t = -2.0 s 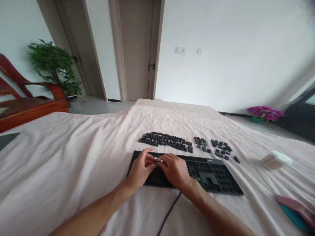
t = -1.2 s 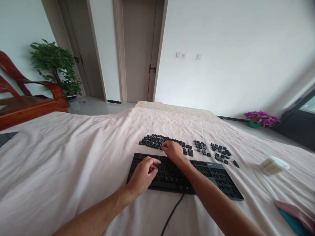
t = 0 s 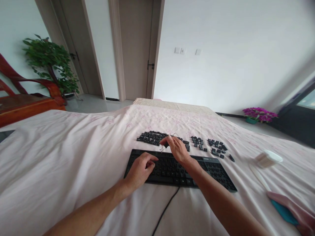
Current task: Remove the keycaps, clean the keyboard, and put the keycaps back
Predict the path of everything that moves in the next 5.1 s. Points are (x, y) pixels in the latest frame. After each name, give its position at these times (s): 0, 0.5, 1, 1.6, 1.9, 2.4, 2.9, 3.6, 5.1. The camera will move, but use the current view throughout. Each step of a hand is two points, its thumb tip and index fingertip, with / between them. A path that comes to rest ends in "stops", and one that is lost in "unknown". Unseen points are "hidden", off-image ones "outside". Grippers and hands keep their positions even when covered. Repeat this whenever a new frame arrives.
metal keycap puller: (167, 142) (165, 164) hidden hidden hidden (166, 157) (168, 145) (165, 142) (171, 170)
black keycap: hidden hidden hidden hidden hidden (161, 155) (165, 150) (163, 145) (164, 146)
left hand: (153, 164)/(158, 161) (154, 167)/(160, 164) (163, 176)/(161, 175) (168, 175)/(164, 174) (166, 170)/(166, 173) (160, 163)/(159, 151) (158, 162)/(159, 152) (158, 166)/(163, 163) (164, 170)/(165, 172)
right hand: (168, 136)/(162, 144) (166, 160)/(163, 161) (161, 171)/(159, 175) (165, 173)/(164, 177) (170, 168)/(169, 175) (167, 157)/(163, 157) (167, 150)/(166, 152) (164, 143)/(164, 145) (171, 163)/(165, 171)

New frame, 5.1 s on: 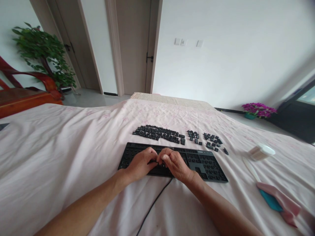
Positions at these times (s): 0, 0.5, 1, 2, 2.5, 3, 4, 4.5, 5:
metal keycap puller: (163, 161) (173, 158) (184, 154) (171, 137) (164, 137) (165, 136) (169, 162) (176, 162) (183, 161)
left hand: (157, 162)/(159, 164) (161, 167)/(162, 167) (162, 164)/(163, 164) (154, 156)/(156, 146) (153, 158)/(159, 150) (153, 158)/(159, 150) (158, 162)/(163, 161) (161, 164)/(164, 167) (169, 164)/(165, 168)
right hand: (163, 155)/(158, 163) (162, 159)/(157, 166) (172, 155)/(165, 165) (167, 143)/(166, 144) (163, 138)/(163, 140) (164, 136)/(164, 138) (169, 156)/(165, 166) (168, 159)/(164, 169) (172, 160)/(169, 170)

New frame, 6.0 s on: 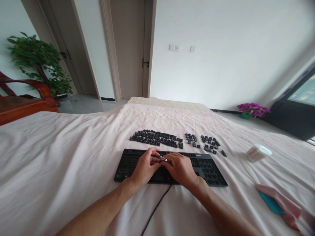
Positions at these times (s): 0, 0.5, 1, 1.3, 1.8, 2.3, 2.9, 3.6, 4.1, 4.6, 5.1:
metal keycap puller: (164, 159) (166, 142) (164, 142) (166, 142) (170, 164) hidden hidden (194, 163) (168, 162) (166, 161) (172, 149)
black keycap: (159, 157) (162, 144) (162, 145) hidden hidden hidden hidden hidden hidden hidden hidden
black keycap: hidden hidden hidden hidden hidden hidden hidden (167, 169) (164, 160) (163, 159) (168, 152)
left hand: (161, 163)/(160, 151) (158, 164)/(162, 156) (157, 164)/(163, 158) (158, 164)/(163, 159) (159, 168)/(166, 165) (162, 169)/(168, 170) (170, 171)/(169, 173) (168, 173)/(170, 170) (163, 163)/(163, 149) (163, 160)/(158, 145) (162, 160)/(160, 148)
right hand: (163, 162)/(162, 163) (165, 143)/(165, 144) (164, 143)/(163, 145) (167, 135)/(164, 142) (169, 159)/(170, 163) (166, 165)/(168, 169) (165, 171)/(167, 175) (176, 162)/(172, 170) (167, 164)/(164, 161) (167, 163)/(162, 160) (170, 153)/(169, 153)

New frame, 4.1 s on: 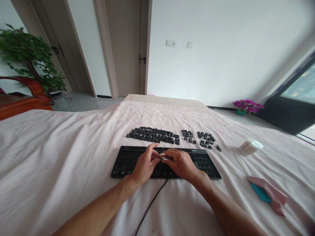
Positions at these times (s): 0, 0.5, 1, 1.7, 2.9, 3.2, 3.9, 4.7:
metal keycap puller: (164, 157) (163, 157) (169, 145) (165, 140) (170, 165) (177, 160) (184, 161) (181, 173)
black keycap: (160, 156) (159, 155) (165, 148) (162, 143) hidden hidden hidden hidden
left hand: (159, 158)/(159, 145) (159, 156)/(155, 141) (158, 156)/(156, 144) (157, 159)/(160, 149) (162, 165)/(166, 166) (164, 166)/(167, 168) (174, 165)/(171, 171) (170, 161)/(167, 155)
right hand: (163, 159)/(160, 157) (163, 158)/(159, 156) (166, 148)/(166, 148) (164, 142)/(164, 142) (165, 161)/(166, 166) (164, 165)/(164, 168) (172, 158)/(171, 170) (167, 170)/(159, 166)

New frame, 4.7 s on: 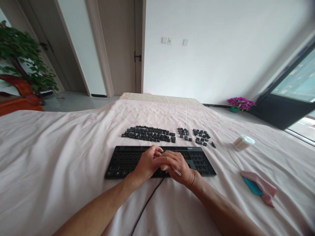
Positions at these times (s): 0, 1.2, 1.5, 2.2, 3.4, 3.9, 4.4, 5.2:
metal keycap puller: (176, 172) (166, 138) (165, 138) (174, 156) (188, 158) (190, 161) (177, 151) (175, 140)
left hand: (165, 159)/(162, 153) (152, 157)/(156, 156) (159, 158)/(162, 160) (162, 165)/(168, 162) (179, 164)/(174, 165) (176, 163)/(175, 166) (170, 161)/(170, 150) (138, 137)/(140, 135)
right hand: (162, 169)/(154, 165) (165, 140)/(164, 140) (164, 141)/(163, 141) (175, 144)/(171, 150) (170, 160)/(171, 165) (175, 159)/(177, 168) (178, 148)/(174, 147) (174, 141)/(174, 142)

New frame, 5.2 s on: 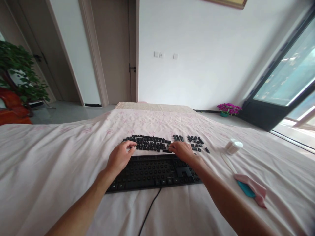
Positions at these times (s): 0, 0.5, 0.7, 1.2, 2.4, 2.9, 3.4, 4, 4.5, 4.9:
metal keycap puller: (171, 147) (172, 147) hidden hidden hidden hidden (181, 157) (114, 186) (109, 178) (104, 199)
left hand: (135, 147)/(137, 145) (115, 156)/(118, 153) (115, 157)/(118, 153) (120, 160)/(124, 156) (121, 161)/(123, 161) (121, 161)/(123, 161) (114, 164)/(118, 165) (109, 170)/(114, 170) (107, 193)/(105, 189) (110, 193)/(109, 192)
right hand: (170, 148)/(170, 150) (171, 147)/(173, 150) (180, 147)/(181, 150) (188, 152)/(191, 158) (188, 153)/(191, 159) (187, 153)/(190, 157) (179, 149)/(177, 151) (108, 184)/(112, 183) (96, 190)/(100, 194) (89, 206)/(97, 202)

